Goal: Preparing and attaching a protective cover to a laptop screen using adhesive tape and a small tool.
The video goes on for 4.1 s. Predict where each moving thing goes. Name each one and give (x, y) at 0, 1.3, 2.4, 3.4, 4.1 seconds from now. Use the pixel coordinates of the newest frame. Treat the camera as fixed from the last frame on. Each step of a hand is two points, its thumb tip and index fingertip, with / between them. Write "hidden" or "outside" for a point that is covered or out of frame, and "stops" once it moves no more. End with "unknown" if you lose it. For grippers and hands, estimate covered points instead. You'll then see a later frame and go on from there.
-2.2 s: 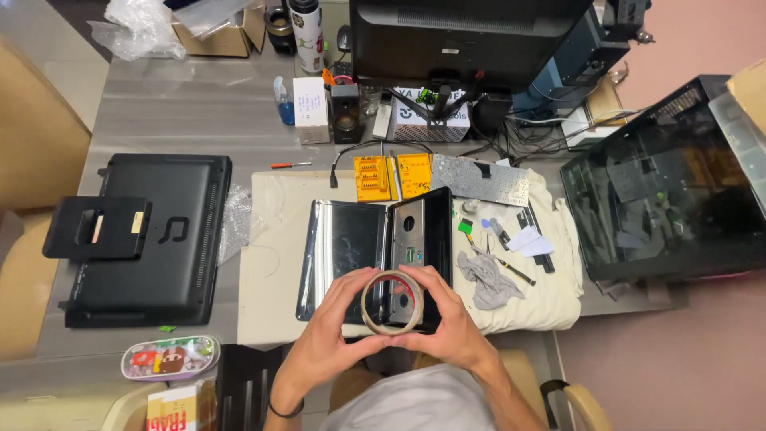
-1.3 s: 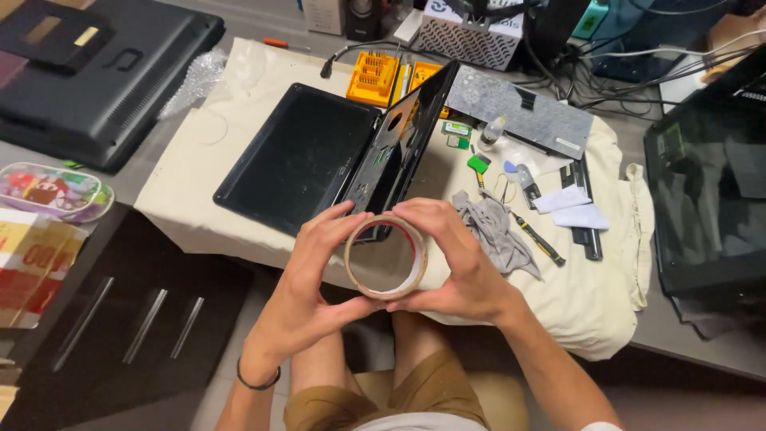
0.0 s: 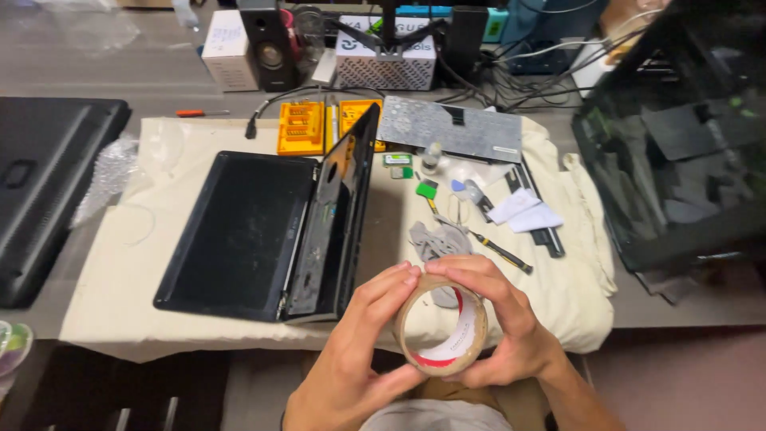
roll of brown tape: (442, 324) (480, 268) (498, 268) (449, 266) (447, 270)
left hand: (431, 358)/(414, 281) (471, 280)/(474, 246) (479, 264)/(496, 257) (438, 275)/(435, 259) (449, 274)/(449, 267)
right hand: (433, 369)/(452, 275) (493, 295)/(503, 266) (497, 300)/(498, 287) (445, 296)/(457, 298) (453, 302)/(448, 288)

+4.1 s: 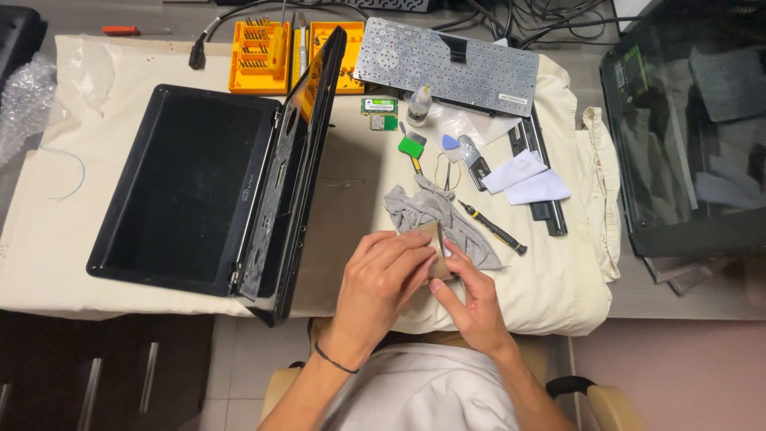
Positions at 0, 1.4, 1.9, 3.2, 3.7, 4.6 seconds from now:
roll of brown tape: (431, 250) (430, 253) (430, 252) (464, 255) (462, 254) (469, 256)
left hand: (431, 259)/(431, 252) (402, 261)/(414, 267) (410, 251)/(407, 269) (450, 256)/(457, 256) (449, 248)/(454, 244) (439, 251)/(439, 258)
right hand: (435, 283)/(431, 267) (429, 280)/(431, 280) (423, 283)/(422, 278) (460, 279)/(450, 268) stops

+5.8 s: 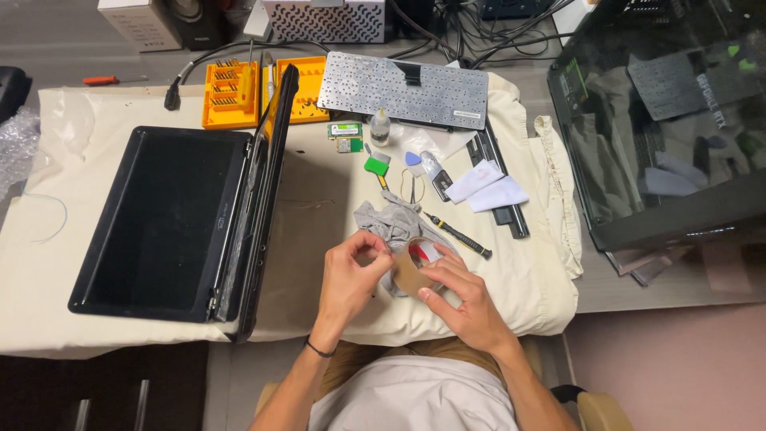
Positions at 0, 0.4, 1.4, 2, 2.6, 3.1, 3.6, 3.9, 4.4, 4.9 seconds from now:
roll of brown tape: (418, 265) (424, 273) (438, 267) (425, 273) (404, 252) (405, 258) (400, 265) (402, 267) (407, 269) (411, 271)
small green scraper tool: (377, 164) (377, 164) (377, 164) (377, 164) (377, 164) (377, 164) (379, 156) (414, 166) (444, 259) (451, 233)
left hand: (390, 258)/(386, 257) (385, 266)/(383, 267) (420, 273)/(417, 258) (400, 259)/(404, 264) (377, 259)/(383, 264) (380, 261)/(384, 265) (381, 247)/(381, 248) (381, 244)/(381, 244) (400, 248)/(396, 243) (401, 248)/(399, 246)
right hand: (419, 288)/(414, 278) (459, 278)/(449, 240) (450, 295)/(453, 277) (423, 300)/(436, 302) (407, 273)/(422, 276) (440, 209)/(435, 195) (383, 164)/(391, 163) (424, 170)/(424, 167) (457, 260)/(448, 256) (466, 239)/(455, 233)

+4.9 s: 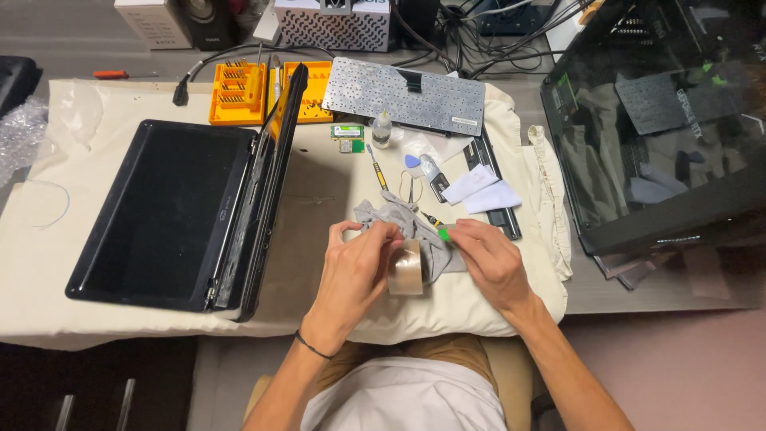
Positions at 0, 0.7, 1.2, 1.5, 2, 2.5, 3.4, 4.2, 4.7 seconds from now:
translucent white plastic sheet: (431, 144) (431, 144) (431, 144) (431, 144) (431, 144) (431, 144) (437, 144) (467, 118) (444, 198)
left hand: (397, 244)/(396, 243) (397, 239)/(387, 236) (386, 233)/(378, 240) (381, 228)/(374, 238) (358, 220)/(379, 223) (417, 232)/(443, 244) (440, 164)/(435, 150) (445, 102)/(447, 113) (397, 169)/(402, 175)
right hand: (459, 239)/(449, 232) (409, 279)/(417, 265) (405, 290)/(420, 295) (404, 296)/(421, 303) (402, 290)/(407, 288) (461, 250)/(463, 244) (508, 224)/(508, 224) (518, 228)/(520, 225) (517, 215)/(523, 221)

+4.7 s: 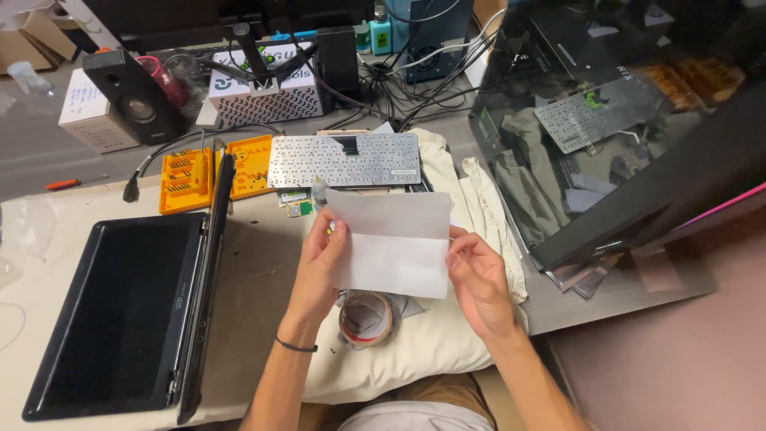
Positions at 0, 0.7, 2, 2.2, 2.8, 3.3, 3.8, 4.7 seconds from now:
translucent white plastic sheet: (389, 243) (379, 247) (384, 252) (385, 252) (391, 253) (394, 260) (405, 233) (406, 251)
left hand: (337, 226)/(345, 229) (331, 238)/(339, 238) (332, 245)/(343, 245) (334, 246)/(343, 245) (341, 251)/(350, 249) (343, 258)/(352, 256) (366, 236)/(358, 227) (342, 282)/(342, 278)
right hand: (447, 253)/(456, 256) (444, 256)/(453, 259) (433, 253)/(454, 259) (433, 254)/(458, 259) (421, 257)/(469, 231) (431, 245)/(471, 215) (444, 219)/(477, 208) (384, 317)/(375, 310)

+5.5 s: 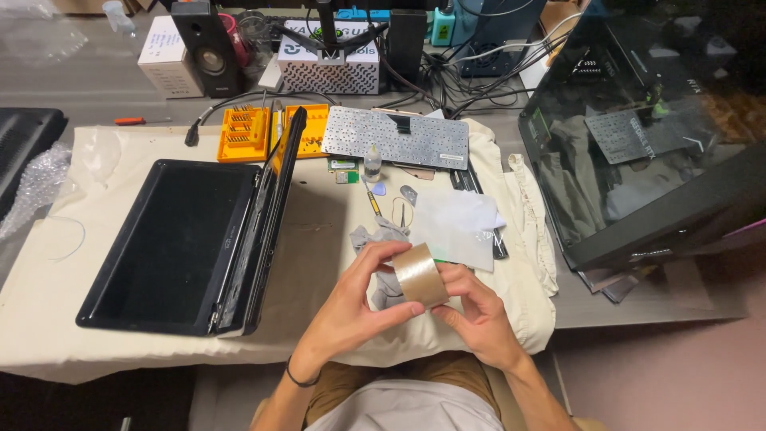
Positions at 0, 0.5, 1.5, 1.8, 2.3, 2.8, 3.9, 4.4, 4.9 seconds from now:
roll of brown tape: (419, 277) (431, 279) (400, 277) stops
left hand: (421, 306)/(411, 247) (428, 318)/(421, 258) (396, 273)/(388, 277) (393, 278)/(385, 277) (388, 276)/(388, 275) (391, 274)/(387, 276) (395, 280)/(398, 280) stops
right hand: (432, 309)/(434, 301) (438, 306)/(428, 300) (402, 307)/(411, 309) (397, 308)/(406, 310) (398, 306)/(408, 310) (398, 304)/(408, 308) (399, 304)/(399, 304) stops

